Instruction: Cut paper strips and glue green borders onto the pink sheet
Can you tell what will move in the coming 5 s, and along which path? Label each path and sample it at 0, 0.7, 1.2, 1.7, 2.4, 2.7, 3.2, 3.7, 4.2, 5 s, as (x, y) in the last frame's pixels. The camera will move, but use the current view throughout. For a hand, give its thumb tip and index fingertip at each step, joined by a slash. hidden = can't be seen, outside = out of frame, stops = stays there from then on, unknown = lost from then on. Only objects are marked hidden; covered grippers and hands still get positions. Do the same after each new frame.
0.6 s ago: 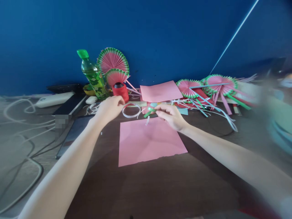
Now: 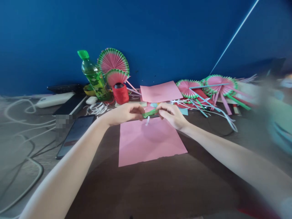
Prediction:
narrow bright green paper strip: (151, 113) (153, 117) (151, 113) (151, 111) (152, 110) (151, 112) (154, 104) (158, 113) (159, 114) (153, 111)
left hand: (143, 117)/(144, 116) (151, 117)/(148, 113) (149, 113)/(148, 110) (153, 114)/(152, 115) (152, 114)/(151, 115) (149, 111)/(149, 112) (111, 112)/(110, 113) (122, 101)/(125, 105) (122, 105)/(128, 110) (139, 124)/(149, 125)
right hand: (158, 110)/(158, 116) (152, 116)/(149, 122) (153, 115)/(149, 118) (154, 116)/(150, 120) (154, 115)/(153, 119) (154, 114)/(152, 118) (157, 105)/(154, 110) (153, 114)/(145, 113) (153, 115)/(144, 115) (155, 112)/(155, 117)

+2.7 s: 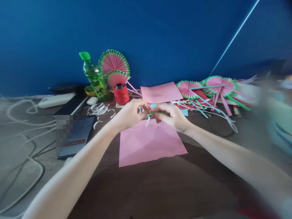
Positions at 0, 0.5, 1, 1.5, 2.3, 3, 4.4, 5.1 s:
narrow bright green paper strip: (152, 113) (155, 105) (158, 113) (159, 114) (153, 112) (153, 116) (152, 125) (154, 145)
left hand: (149, 112)/(149, 113) (112, 113)/(111, 114) (123, 102)/(125, 105) (123, 106)/(128, 111) (140, 124)/(149, 125) (135, 130)/(142, 126) (137, 127)/(135, 130) (127, 149)/(127, 150)
right hand: (154, 114)/(153, 119) (158, 106)/(155, 111) (153, 115)/(146, 114) (153, 116)/(145, 116) (156, 113)/(155, 118) (157, 115)/(157, 120) (157, 126)/(154, 130) (174, 145)/(175, 144)

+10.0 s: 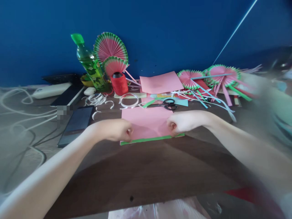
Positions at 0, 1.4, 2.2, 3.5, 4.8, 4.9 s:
left hand: (127, 139)/(125, 141) (139, 140)/(135, 137) (139, 141)/(135, 137) (122, 129)/(121, 129) (137, 115)/(136, 105) (138, 115)/(134, 104)
right hand: (174, 135)/(179, 131) (175, 133)/(179, 130) (175, 136)/(182, 127) (175, 135)/(179, 126) (151, 100)/(148, 102) (143, 96)/(140, 97)

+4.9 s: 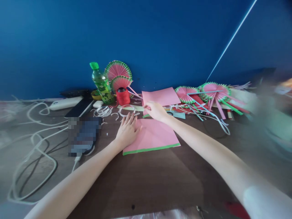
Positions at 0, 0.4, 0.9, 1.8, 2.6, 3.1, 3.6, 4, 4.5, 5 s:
wide pale green paper piece: (133, 108) (131, 108) (134, 104) (137, 117) (130, 113) stops
black-handled scissors: (169, 113) (169, 113) (166, 114) (163, 116) (165, 114) (156, 120) stops
left hand: (141, 126)/(138, 116) (141, 127)/(136, 117) (141, 127)/(137, 116) (140, 119)/(139, 116) (134, 116)/(131, 117) (132, 115)/(128, 118) (133, 116)/(129, 119) (133, 116)/(129, 118) (133, 116)/(129, 119) (134, 116)/(132, 117)
right hand: (146, 109)/(143, 110) (137, 109)/(138, 107) (140, 98)/(138, 99) (167, 113)/(161, 111) (171, 121)/(162, 116) (158, 129)/(148, 119) (158, 129)/(150, 120) (158, 129)/(150, 122) stops

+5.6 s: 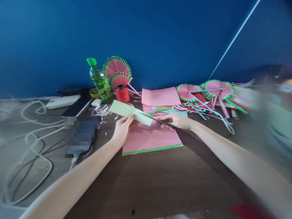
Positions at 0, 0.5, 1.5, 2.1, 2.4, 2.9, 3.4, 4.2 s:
wide pale green paper piece: (131, 113) (134, 113) (137, 115) (139, 117) (140, 118) (142, 120) (142, 121) (145, 125)
left hand: (135, 114)/(135, 117) (137, 116)/(139, 119) (137, 117)/(137, 121) (139, 119)/(140, 125) (135, 115)/(136, 118) (139, 119)/(140, 125) (140, 119)/(140, 125) (141, 120)/(141, 126)
right hand: (161, 127)/(154, 124) (157, 128)/(150, 123) (158, 128)/(150, 123) (156, 128)/(149, 123) (157, 129)/(149, 124) (158, 128)/(148, 125) (157, 128)/(147, 124) (154, 130)/(148, 126)

